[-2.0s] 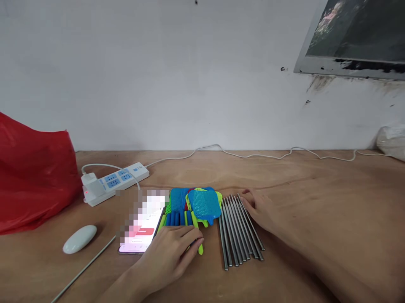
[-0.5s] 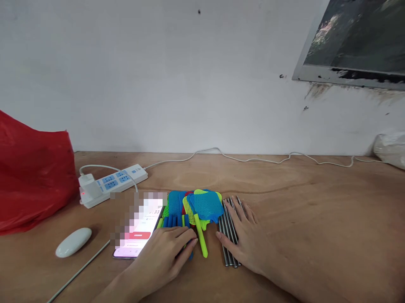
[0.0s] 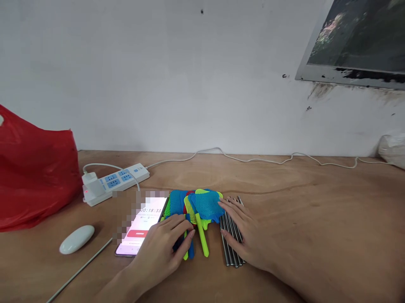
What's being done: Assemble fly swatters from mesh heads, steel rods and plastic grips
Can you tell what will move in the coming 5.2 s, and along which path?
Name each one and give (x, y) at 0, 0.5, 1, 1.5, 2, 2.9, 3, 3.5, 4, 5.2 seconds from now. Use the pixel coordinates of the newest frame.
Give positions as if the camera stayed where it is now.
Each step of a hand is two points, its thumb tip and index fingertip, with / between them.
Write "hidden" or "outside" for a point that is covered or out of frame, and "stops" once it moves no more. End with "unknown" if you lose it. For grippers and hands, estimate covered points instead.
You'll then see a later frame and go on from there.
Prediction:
lime green plastic grip: (202, 235) (202, 235) (202, 237) (198, 239) (198, 238) (198, 237) (198, 238) (197, 236) (196, 241) (192, 240)
steel rod: (224, 234) (224, 234) (224, 234) (220, 235) (219, 252) (222, 259) (238, 258) (256, 220) (253, 219) (226, 231)
left hand: (191, 230)/(194, 238) (193, 236)/(204, 226) (197, 242)/(209, 234) (195, 239)/(203, 238) (195, 237)/(202, 237) (194, 236)/(203, 236) (194, 236)/(202, 238) (199, 243)/(205, 244) (198, 243)/(198, 244) (200, 240)/(210, 234)
right hand: (226, 230)/(217, 204) (243, 205)/(243, 209) (224, 253)/(226, 251) (228, 256)/(218, 249) (224, 270)/(215, 271) (223, 280)/(218, 292) (237, 271)/(224, 272) (262, 193)/(256, 194) (256, 194)/(249, 200) (230, 235)/(223, 232)

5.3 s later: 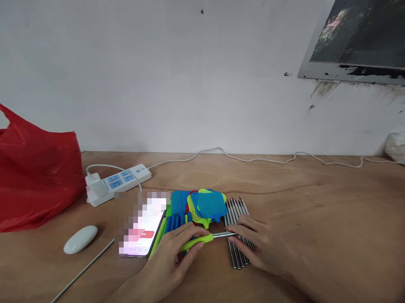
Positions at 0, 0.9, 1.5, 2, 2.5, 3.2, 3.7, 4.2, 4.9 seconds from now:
lime green plastic grip: (194, 242) (195, 245) (185, 232) (179, 228) (180, 226) (181, 226) (180, 226) (181, 225) (183, 229)
steel rod: (228, 234) (230, 234) (211, 206) (204, 199) (204, 198) (204, 199) (204, 200) (204, 202) (212, 211)
lime green mesh swatter head: (208, 207) (208, 207) (208, 207) (208, 207) (210, 207) (211, 207) (217, 209) (235, 212) (248, 197)
blue mesh swatter head: (211, 205) (211, 205) (211, 205) (211, 205) (208, 205) (201, 206) stops
left hand: (202, 242)/(213, 236) (203, 244)/(213, 239) (193, 224)/(196, 229) (195, 222)/(191, 232) (194, 220)/(192, 230) (191, 223)/(193, 224) (192, 222)/(192, 227) (190, 222)/(192, 224) (192, 227)/(195, 231)
right hand: (234, 237)/(226, 233) (233, 236)/(233, 239) (230, 226)/(223, 199) (230, 223)/(221, 205) (226, 231)/(216, 212) (223, 231)/(216, 206) (228, 221)/(214, 218) (251, 211)/(246, 208) (258, 205)/(243, 201)

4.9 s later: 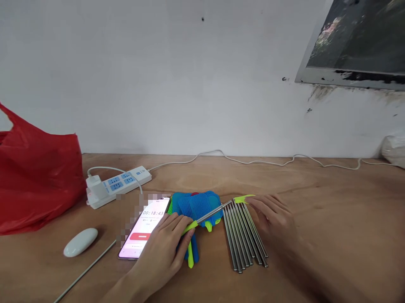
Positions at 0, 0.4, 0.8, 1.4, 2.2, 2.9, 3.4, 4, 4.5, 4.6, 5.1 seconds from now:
lime green plastic grip: (184, 231) (185, 234) (185, 236) (183, 238) (181, 238) (180, 233) (181, 234) (183, 244) (183, 245) (183, 245) (180, 239)
steel rod: (213, 213) (215, 217) (216, 220) (214, 223) (213, 223) (211, 218) (214, 222) (215, 233) (214, 235) (214, 235) (213, 226)
lime green mesh swatter head: (247, 199) (249, 201) (250, 201) (250, 203) (249, 203) (250, 198) (255, 210) (257, 222) (256, 224) (256, 224) (256, 213)
left hand: (193, 229)/(195, 233) (195, 233)/(195, 239) (194, 235)/(194, 244) (194, 236)/(191, 248) (192, 235)/(189, 245) (191, 230)/(189, 239) (193, 233)/(191, 238) (195, 244)/(193, 249) (195, 244)/(191, 254) (196, 243)/(191, 252) (193, 237)/(195, 240)
right hand: (258, 207)/(243, 203) (255, 210)/(241, 207) (255, 211)/(240, 211) (257, 215)/(239, 214) (256, 219)/(235, 214) (249, 212)/(243, 210) (255, 197)/(254, 189) (244, 213)/(245, 213) (242, 216)/(240, 215) (241, 216)/(241, 216) (253, 198)/(243, 199)

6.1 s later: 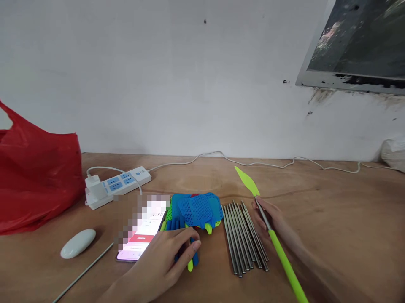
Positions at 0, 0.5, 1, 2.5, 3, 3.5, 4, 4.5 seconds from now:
lime green plastic grip: (287, 268) (288, 256) (274, 253) (275, 254) (275, 254) hidden hidden hidden
steel rod: (263, 214) (264, 219) (256, 219) (256, 216) stops
lime green mesh swatter head: (247, 181) (242, 185) (237, 190) stops
steel rod: (255, 231) (255, 231) (255, 231) (254, 231) (260, 222) (246, 246) (250, 245) (243, 253)
left hand: (198, 242)/(198, 253) (197, 245)/(197, 257) (197, 245)/(196, 258) (195, 236)/(201, 231) (195, 236)/(199, 227) (196, 241)/(204, 223) (195, 239)/(202, 221) (198, 242)/(205, 221)
right hand: (254, 197)/(252, 210) (252, 203)/(251, 202) (252, 214)/(248, 208) (249, 220)/(253, 226) (249, 205)/(251, 211) (233, 246)/(236, 246) (232, 239)/(234, 247) (232, 255)/(234, 255)

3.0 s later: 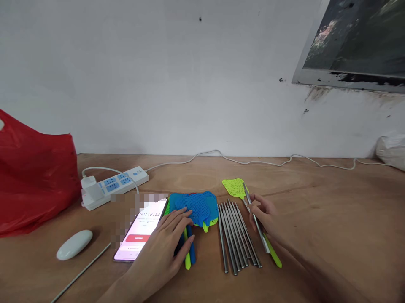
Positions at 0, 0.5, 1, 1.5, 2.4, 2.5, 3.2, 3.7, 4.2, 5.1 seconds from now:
steel rod: (256, 219) (242, 244) (246, 242) (240, 250) (239, 247) (238, 243) (239, 241) (239, 236) (241, 231) (241, 228)
blue mesh swatter head: (202, 208) (202, 210) (201, 211) (201, 212) (199, 212) (200, 210) (198, 209) (197, 209) (196, 209) (190, 211)
left hand: (192, 235)/(196, 225) (194, 239)/(201, 221) (192, 237)/(199, 220) (195, 241)/(202, 219) (195, 243)/(204, 222) (195, 244)/(204, 222) (194, 245)/(202, 223) (194, 245)/(202, 224) (193, 246)/(201, 227) (184, 219)/(182, 194)
right hand: (246, 203)/(247, 208) (230, 243)/(233, 244) (229, 237)/(231, 245) (229, 252)/(231, 253) (228, 247)/(233, 251) (229, 243)/(232, 246) (229, 234)/(231, 238) (231, 233)/(232, 234) (233, 226)/(233, 235) (234, 226)/(231, 227)

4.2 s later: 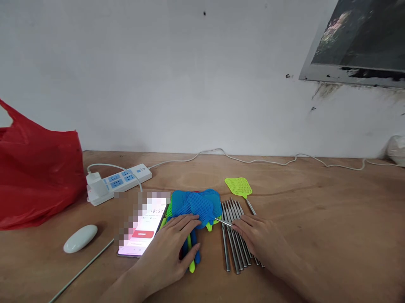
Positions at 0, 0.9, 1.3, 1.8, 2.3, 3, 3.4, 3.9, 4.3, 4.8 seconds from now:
steel rod: (244, 231) (244, 228) (245, 230) (246, 232) (248, 234) (257, 223) (260, 229) stops
blue mesh swatter head: (199, 207) (192, 209) (192, 208) (193, 210) (195, 210) (217, 180) (225, 177) (224, 176) (224, 176) (229, 174)
blue plastic grip: (196, 247) (196, 247) (196, 247) (196, 247) (196, 247) (196, 247) (196, 247) (200, 247) (203, 249) (204, 256)
left hand: (196, 244)/(204, 226) (187, 216)/(184, 192) (187, 223)/(181, 191) (190, 227)/(183, 191) (192, 233)/(185, 195) (184, 216)/(182, 192) (197, 236)/(201, 240) (203, 249)/(207, 250) (208, 268)/(210, 269) (206, 267)/(210, 269)
right hand: (235, 225)/(235, 234) (237, 225)/(234, 226) (236, 228)/(230, 228) (236, 230)/(230, 232) (234, 229)/(235, 234) (245, 211)/(243, 214) (243, 208)/(242, 215) (242, 208)/(241, 217) (242, 209)/(240, 215) (247, 201)/(242, 214)

